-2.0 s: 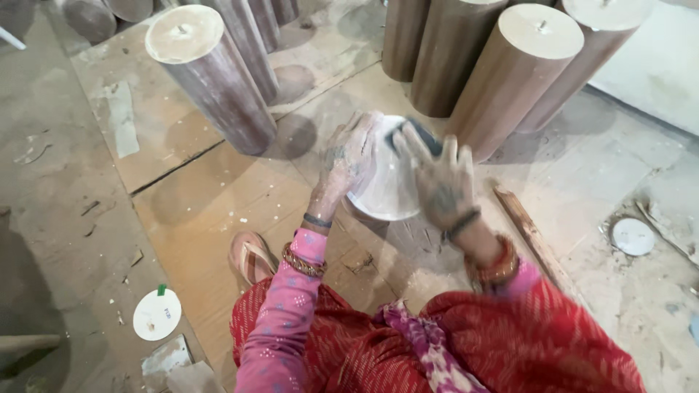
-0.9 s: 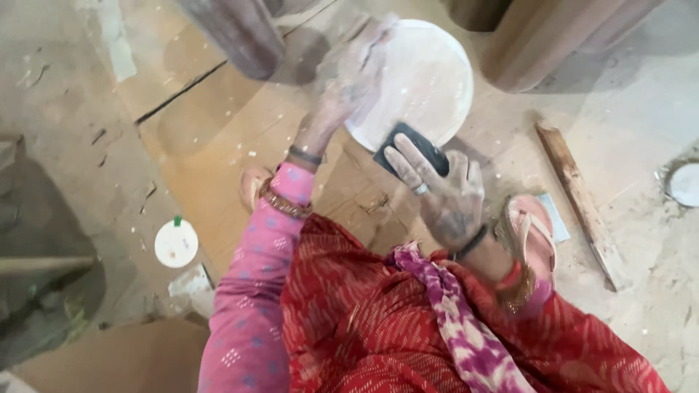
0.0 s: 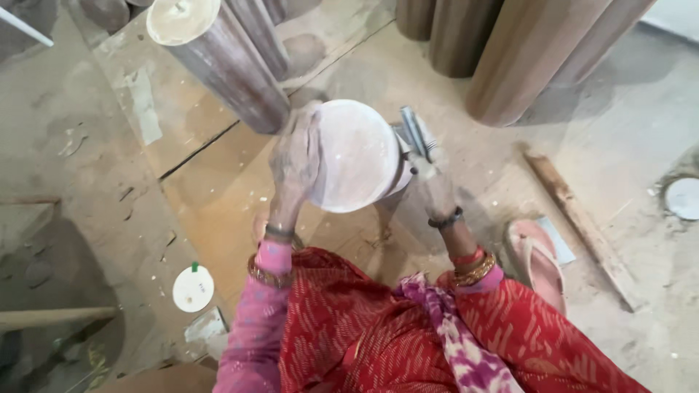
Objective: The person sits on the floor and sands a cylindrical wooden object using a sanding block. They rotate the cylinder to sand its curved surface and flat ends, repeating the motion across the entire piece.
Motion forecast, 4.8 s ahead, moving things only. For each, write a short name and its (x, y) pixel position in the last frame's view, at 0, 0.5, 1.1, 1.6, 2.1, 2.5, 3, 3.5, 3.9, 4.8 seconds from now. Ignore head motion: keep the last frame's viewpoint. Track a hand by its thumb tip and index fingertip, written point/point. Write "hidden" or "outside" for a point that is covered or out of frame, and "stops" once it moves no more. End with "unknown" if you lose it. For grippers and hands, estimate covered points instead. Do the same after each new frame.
pale sanded wooden cylinder: (358, 156) (344, 189) (338, 188) (338, 189) (339, 198) (340, 206) (337, 208) stops
dark sanding block: (414, 135) (380, 170) (368, 183) (341, 207) (340, 213) (316, 239) (344, 236) (346, 218) (341, 231) (357, 221)
left hand: (318, 125)/(317, 117) (278, 172)/(271, 163) (262, 175)/(259, 176) (260, 183)/(259, 185) (264, 205)/(263, 202) (264, 231)/(266, 221) (258, 234)/(263, 224) stops
right hand: (413, 162)/(414, 135) (372, 186)/(371, 146) (384, 220)/(375, 180) (358, 224)/(357, 219) (366, 219)/(350, 202) (341, 235)/(314, 204) (367, 238)/(366, 223) (360, 238)/(356, 214) (356, 240)/(350, 213) (373, 235)/(346, 224)

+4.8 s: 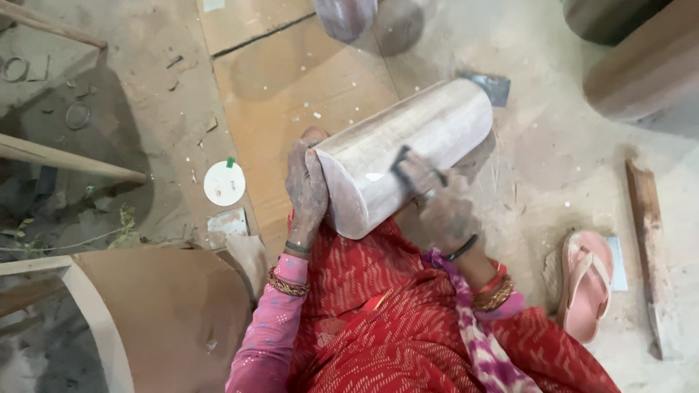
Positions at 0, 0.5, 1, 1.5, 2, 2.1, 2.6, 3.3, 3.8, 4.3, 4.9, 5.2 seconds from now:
dark sanding block: (416, 171) (437, 149) (433, 152) (403, 166) (382, 196) (394, 195) (448, 143) (450, 145) (453, 143) (451, 143) (466, 134) (473, 133)
left hand: (309, 150)/(317, 146) (308, 151)/(316, 145) (311, 156)/(316, 148) (311, 161)/(320, 150) (308, 162)/(318, 153) (304, 163)/(315, 154) (367, 207)/(355, 166) (388, 200)/(368, 155) (358, 212)/(368, 168) (385, 199)/(372, 154) (402, 191)/(406, 157) (418, 188)/(416, 164)
right hand: (427, 191)/(404, 170) (431, 180)/(429, 155) (423, 187)/(432, 161) (416, 188)/(411, 156) (397, 191)/(403, 168) (408, 197)/(418, 174) (445, 187)/(450, 140) (448, 179)/(455, 135) (452, 180)/(458, 131) (451, 175)/(457, 130) (468, 161)/(475, 120) (474, 162)/(477, 120)

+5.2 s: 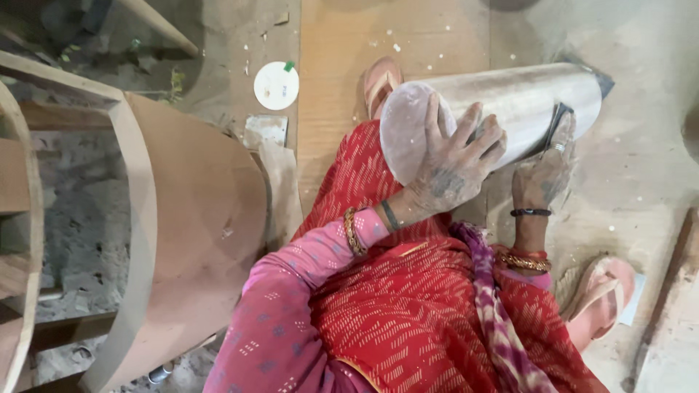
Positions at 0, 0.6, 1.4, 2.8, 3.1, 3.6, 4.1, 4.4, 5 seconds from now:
pale sanded wooden cylinder: (491, 118) (490, 117) (493, 125) (490, 133) (495, 148) (488, 147) (484, 140) (485, 142) (479, 137)
dark sanding block: (557, 127) (557, 123) (685, 97) (521, 106) (528, 126) (528, 136) (538, 133) (455, 160) (549, 139)
left hand: (487, 160)/(498, 135) (490, 156)/(504, 133) (456, 121)/(457, 109) (407, 120)/(401, 88) (418, 143)/(416, 109) (401, 134)/(401, 106) (394, 128)/(395, 104) (391, 130)/(392, 108) (387, 123)/(387, 101)
right hand: (543, 158)/(569, 115) (542, 147)/(567, 110) (605, 133)/(638, 102) (524, 137)/(517, 98) (546, 155)/(536, 116) (526, 160)/(541, 135) (515, 162)/(538, 132) (470, 165)/(506, 158) (519, 169)/(541, 149)

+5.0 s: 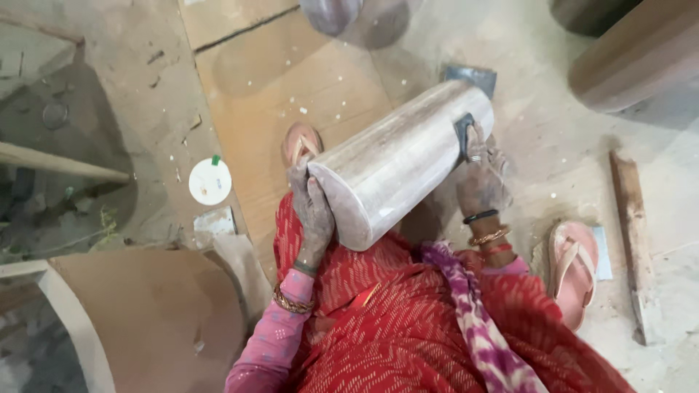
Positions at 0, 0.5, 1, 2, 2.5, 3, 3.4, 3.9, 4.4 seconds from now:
pale sanded wooden cylinder: (398, 160) (401, 163) (409, 172) (419, 181) (428, 190) (413, 189) (431, 175) (441, 155) (433, 145)
dark sanding block: (464, 134) (451, 126) (433, 142) (374, 191) (388, 197) (485, 114) (510, 116) (449, 131) (448, 156)
left hand: (311, 180)/(305, 160) (317, 180)/(312, 158) (333, 190)/(331, 167) (348, 212)/(339, 181) (360, 234)/(349, 193) (399, 283)/(329, 223) (409, 262)/(357, 183) (424, 179)/(399, 108) (460, 179)/(423, 88)
right hand: (452, 169)/(462, 145) (446, 162)/(442, 127) (441, 169)/(432, 145) (416, 202)/(396, 183) (422, 201)/(412, 188) (506, 136)/(493, 103) (515, 137)/(509, 106) (479, 173)/(475, 165) (499, 141)/(480, 120)

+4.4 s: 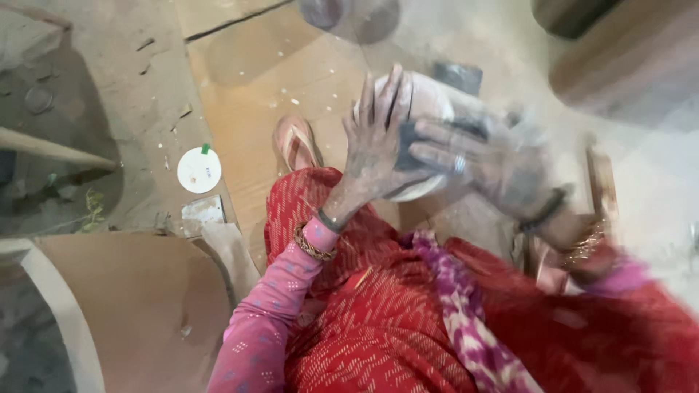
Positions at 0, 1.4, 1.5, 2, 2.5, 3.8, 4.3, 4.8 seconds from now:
pale sanded wooden cylinder: (421, 136) (427, 150) (433, 153) (433, 160) (433, 171) (381, 169) (373, 170) (373, 167)
dark sanding block: (435, 143) (472, 128) (404, 138) (435, 133) (459, 141) (433, 147) (432, 149) (419, 163)
left hand: (446, 170)/(412, 81) (399, 186)/(364, 101) (397, 190)/(365, 108) (388, 195)/(368, 116) (387, 214)/(372, 121) (293, 142)/(287, 118) (283, 159)/(277, 136) (283, 156)/(281, 136)
right hand: (481, 129)/(464, 109) (469, 157)/(477, 139) (429, 177)/(437, 162) (451, 161)/(449, 152) (467, 165)/(465, 156) (446, 180)/(453, 141) (439, 180)/(453, 149) (427, 184)/(448, 161)

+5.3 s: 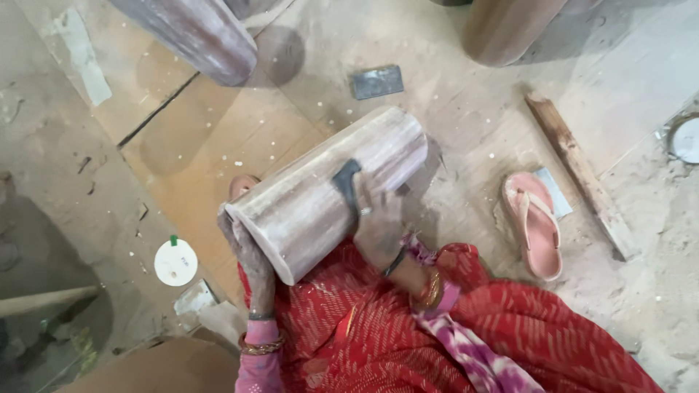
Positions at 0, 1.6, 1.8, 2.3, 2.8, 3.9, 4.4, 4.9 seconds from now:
pale sanded wooden cylinder: (325, 192) (352, 194) (357, 197) (363, 206) (367, 210) (362, 202) (378, 211) (375, 214)
dark sanding block: (348, 182) (387, 157) (372, 159) (370, 157) (361, 167) (434, 123) (298, 229) (298, 211)
left hand: (237, 222)/(229, 205) (271, 222)/(251, 195) (281, 226)/(262, 198) (292, 241)/(273, 201) (300, 250)/(272, 200) (274, 223)/(248, 202) (296, 228)/(269, 199) (285, 241)/(266, 203)
right hand: (375, 194)/(375, 164) (404, 186)/(388, 154) (381, 177)/(387, 152) (402, 180)/(379, 158) (376, 182)/(363, 168) (446, 144)/(441, 116) (348, 225)/(323, 226) (361, 213)/(333, 204)

